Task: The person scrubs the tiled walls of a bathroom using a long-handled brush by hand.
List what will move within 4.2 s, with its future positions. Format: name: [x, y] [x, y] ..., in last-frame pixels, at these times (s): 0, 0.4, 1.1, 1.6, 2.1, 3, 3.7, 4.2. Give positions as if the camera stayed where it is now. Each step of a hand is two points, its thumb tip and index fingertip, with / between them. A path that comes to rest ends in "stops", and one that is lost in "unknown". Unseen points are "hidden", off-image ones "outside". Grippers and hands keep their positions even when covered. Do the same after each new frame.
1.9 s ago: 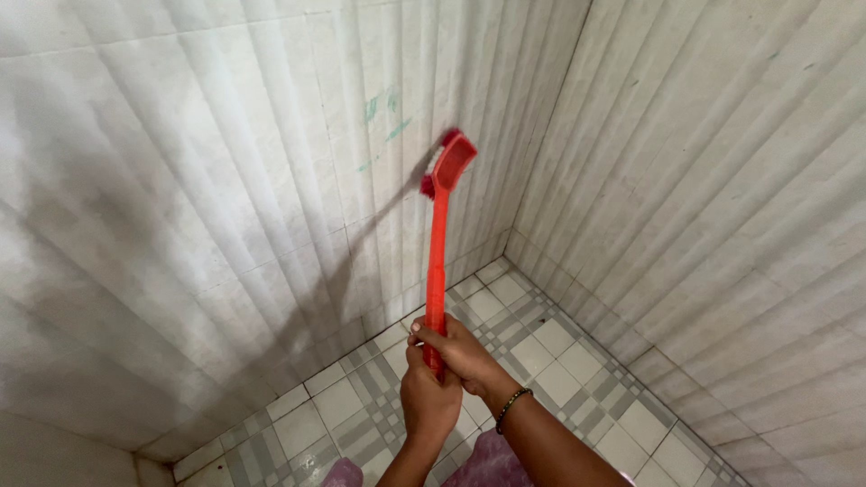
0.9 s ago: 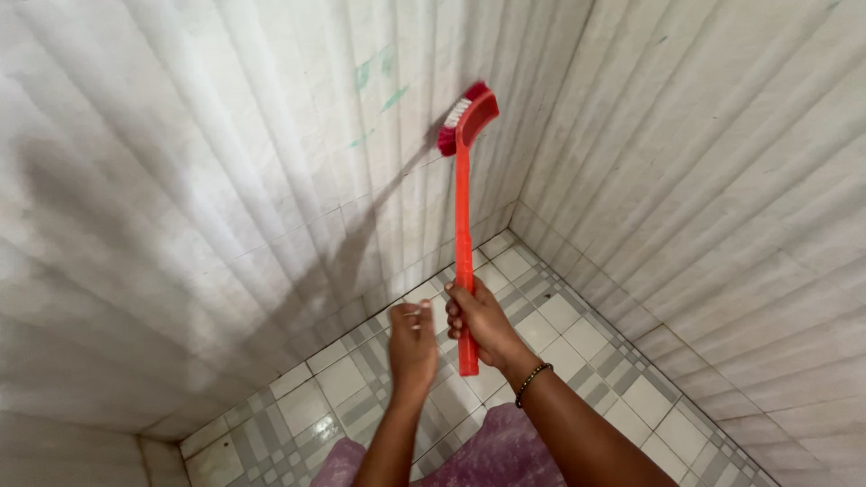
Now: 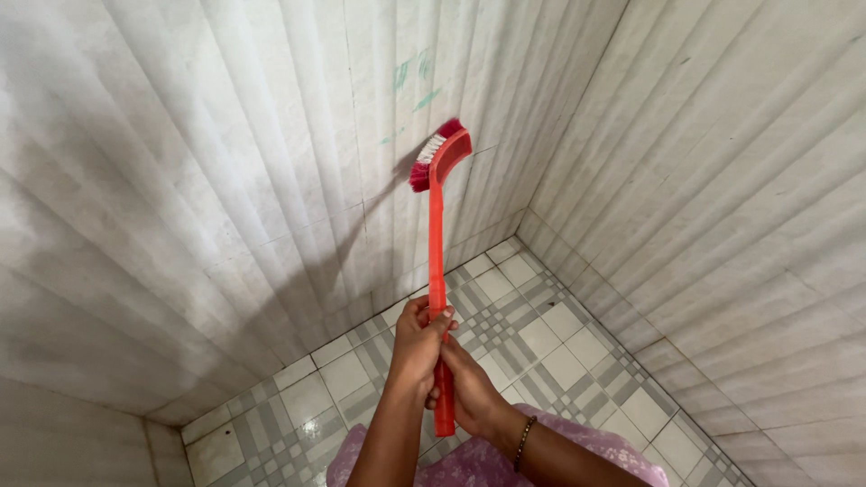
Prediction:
red long-handled scrub brush: [436, 266] [427, 264] [452, 230] [452, 222] [458, 205] [491, 119] [445, 123] [403, 137]
left hand: [449, 310]/[441, 301] [443, 313]/[434, 300] [427, 311]/[416, 303] [407, 303]/[401, 305] [406, 314]/[399, 308] [390, 316]/[382, 316] [388, 319]/[383, 323] [385, 311]/[384, 317]
right hand: [441, 335]/[422, 350] [448, 339]/[431, 377] [458, 288]/[435, 319] [457, 288]/[443, 321] [459, 274]/[442, 294] [487, 194]/[472, 230] [448, 234]/[446, 262] [424, 265]/[426, 289]

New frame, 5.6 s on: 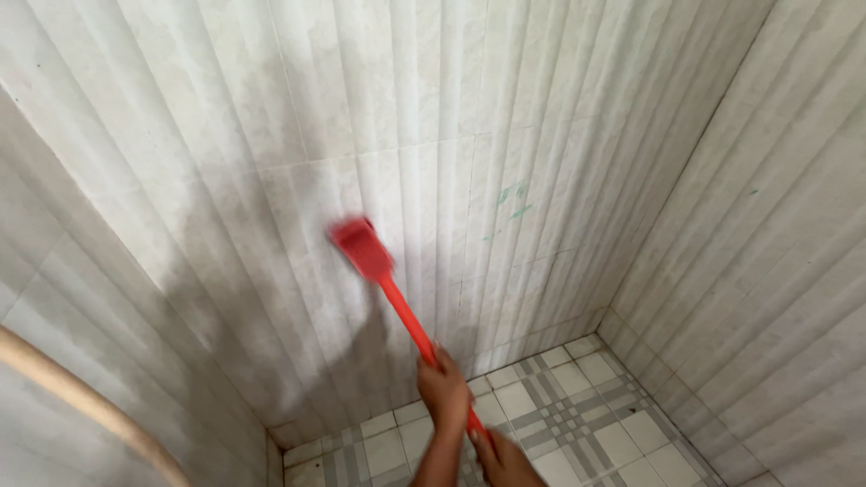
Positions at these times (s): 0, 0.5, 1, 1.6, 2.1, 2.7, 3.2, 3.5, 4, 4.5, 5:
red long-handled scrub brush: [411, 322] [395, 332] [370, 326] [372, 327] [391, 280] [440, 240] [473, 168] [494, 260] [492, 292] [522, 264] [510, 246]
left hand: [440, 341]/[446, 355] [420, 353]/[426, 365] [400, 346]/[402, 356] [398, 350]/[397, 358] [414, 308]/[408, 322] [454, 266]/[444, 277] [486, 192]/[471, 207] [505, 272]/[486, 276] [504, 308]/[490, 320] [541, 326]/[532, 317] [528, 315]/[519, 301]
right hand: [473, 420]/[471, 432] [455, 438]/[455, 453] [435, 430]/[436, 449] [429, 439]/[424, 455] [436, 399]/[419, 418] [463, 359]/[443, 366] [491, 294]/[461, 311] [506, 340]/[479, 369] [490, 386]/[467, 391] [552, 361]/[534, 381] [505, 272]/[489, 280]

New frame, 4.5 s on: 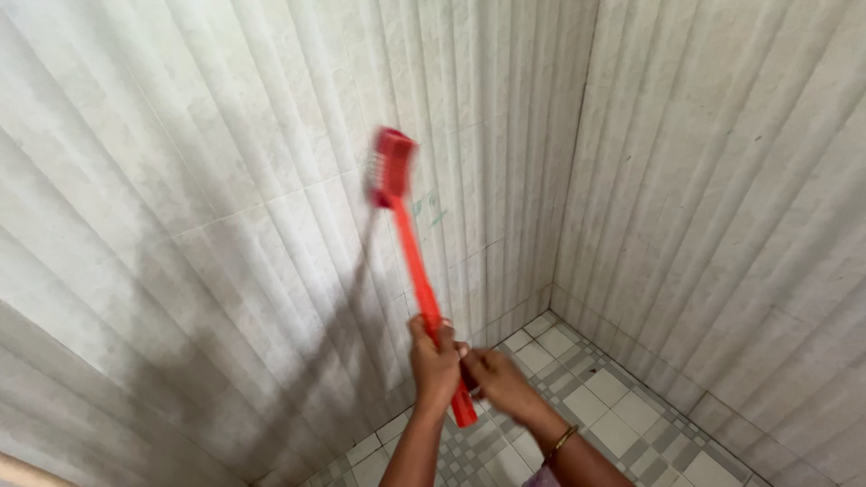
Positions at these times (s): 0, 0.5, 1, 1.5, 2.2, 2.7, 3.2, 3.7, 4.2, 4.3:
red long-handled scrub brush: [418, 273] [397, 262] [411, 189] [458, 124] [467, 92] [492, 237] [462, 289] [387, 212] [340, 175] [337, 183]
left hand: [445, 322]/[439, 317] [421, 317]/[415, 307] [470, 307]/[455, 290] [474, 252]/[465, 240] [488, 226]/[474, 213] [480, 317]/[470, 303] [454, 374]/[447, 363] [402, 340]/[386, 324] [369, 323]/[352, 305] [369, 330]/[353, 315]
right hand: [463, 351]/[456, 373] [396, 285]/[391, 295] [418, 240]/[426, 259] [449, 155]/[445, 178] [459, 127]/[454, 155] [484, 243]/[472, 260] [452, 300]/[441, 318] [378, 251]/[377, 269] [331, 221]/[333, 244] [330, 238]/[337, 259]

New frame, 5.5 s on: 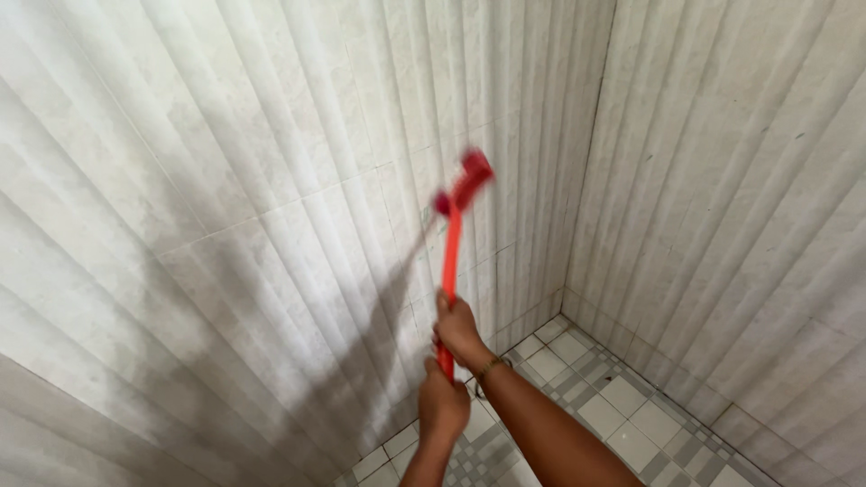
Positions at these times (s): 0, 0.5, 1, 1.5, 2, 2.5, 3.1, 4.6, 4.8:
red long-handled scrub brush: [451, 264] [373, 168] [482, 176] [516, 130] [520, 357] [465, 330] [444, 322] [489, 324] [490, 331]
left hand: [454, 383]/[437, 364] [445, 321]/[418, 300] [491, 308]/[477, 295] [518, 266]/[501, 244] [530, 421]/[521, 411] [477, 443]/[471, 432] [455, 443]/[436, 431] [494, 427]/[484, 402] [495, 442]/[491, 432]
right hand: [437, 290]/[433, 303] [379, 231]/[395, 251] [471, 213]/[469, 237] [503, 168]/[494, 190] [514, 353]/[506, 376] [471, 360]/[455, 385] [446, 361]/[438, 390] [486, 349]/[477, 379] [485, 360]/[481, 391]

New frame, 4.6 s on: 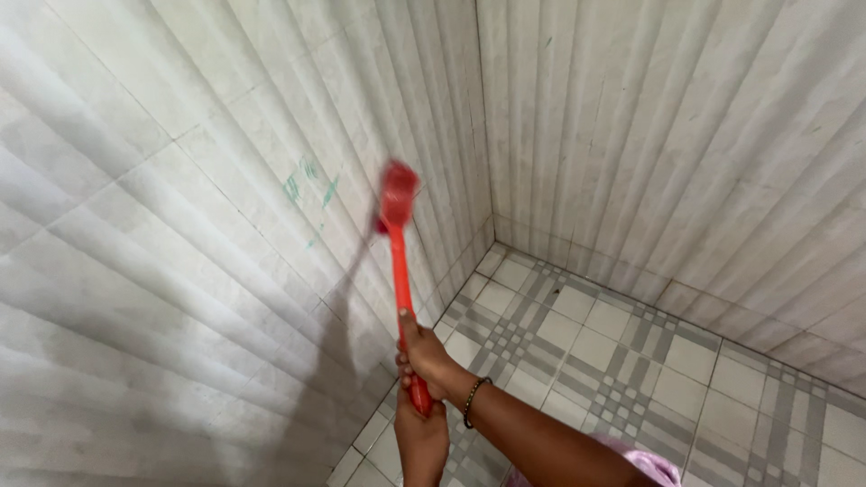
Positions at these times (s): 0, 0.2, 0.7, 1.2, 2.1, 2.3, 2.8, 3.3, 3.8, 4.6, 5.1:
red long-handled scrub brush: [402, 284] [406, 290] [384, 283] [370, 274] [402, 315] [373, 285] [391, 315] [396, 340] [396, 341] [357, 271] [383, 300]
left hand: [436, 397]/[418, 373] [443, 406]/[437, 396] [435, 400]/[421, 385] [434, 399]/[414, 386] [438, 418]/[420, 399] [429, 409]/[408, 394] [422, 416]/[403, 403] [423, 418]/[405, 412] [430, 427]/[410, 423] [413, 406]/[394, 391] [423, 417]/[402, 400]
right hand: [406, 313]/[405, 349] [409, 325]/[413, 359] [391, 322]/[399, 358] [379, 318]/[389, 353] [404, 330]/[406, 368] [385, 316]/[393, 356] [398, 328]/[400, 368] [401, 346]/[398, 376] [401, 348]/[404, 381] [369, 306]/[376, 346] [388, 321]/[394, 361]

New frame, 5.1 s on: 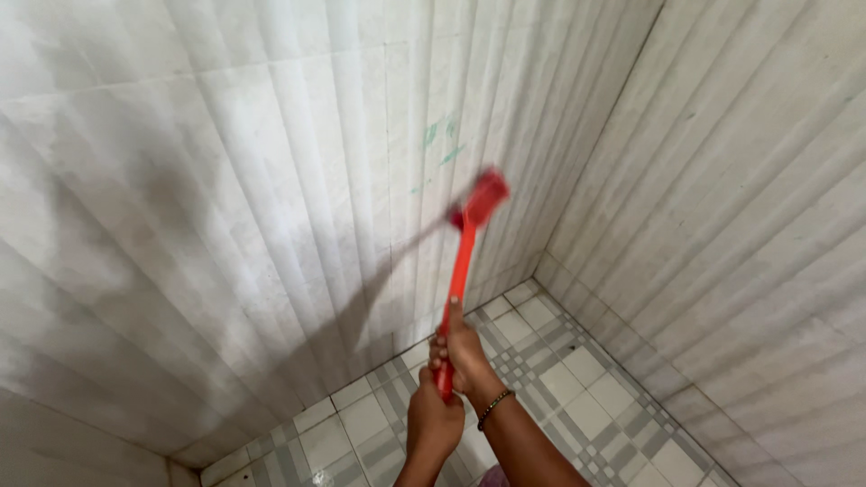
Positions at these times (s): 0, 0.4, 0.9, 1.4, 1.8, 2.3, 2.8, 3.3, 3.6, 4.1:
red long-handled scrub brush: [459, 277] [447, 331] [445, 267] [449, 258] [449, 302] [439, 317] [446, 320] [448, 280] [453, 313] [506, 258]
left hand: [452, 399]/[435, 376] [451, 421]/[430, 409] [430, 405]/[417, 388] [437, 395]/[420, 370] [436, 404]/[420, 383] [428, 417]/[417, 395] [435, 417]/[421, 399] [426, 408]/[410, 388] [436, 414]/[425, 394] [503, 397]/[495, 391]
right hand: [457, 299]/[447, 336] [445, 338]/[436, 373] [436, 301]/[423, 339] [446, 290]/[434, 327] [448, 311]/[433, 346] [438, 324]/[423, 357] [442, 327]/[431, 362] [436, 309]/[424, 345] [450, 326]/[434, 356] [501, 321]/[475, 337]

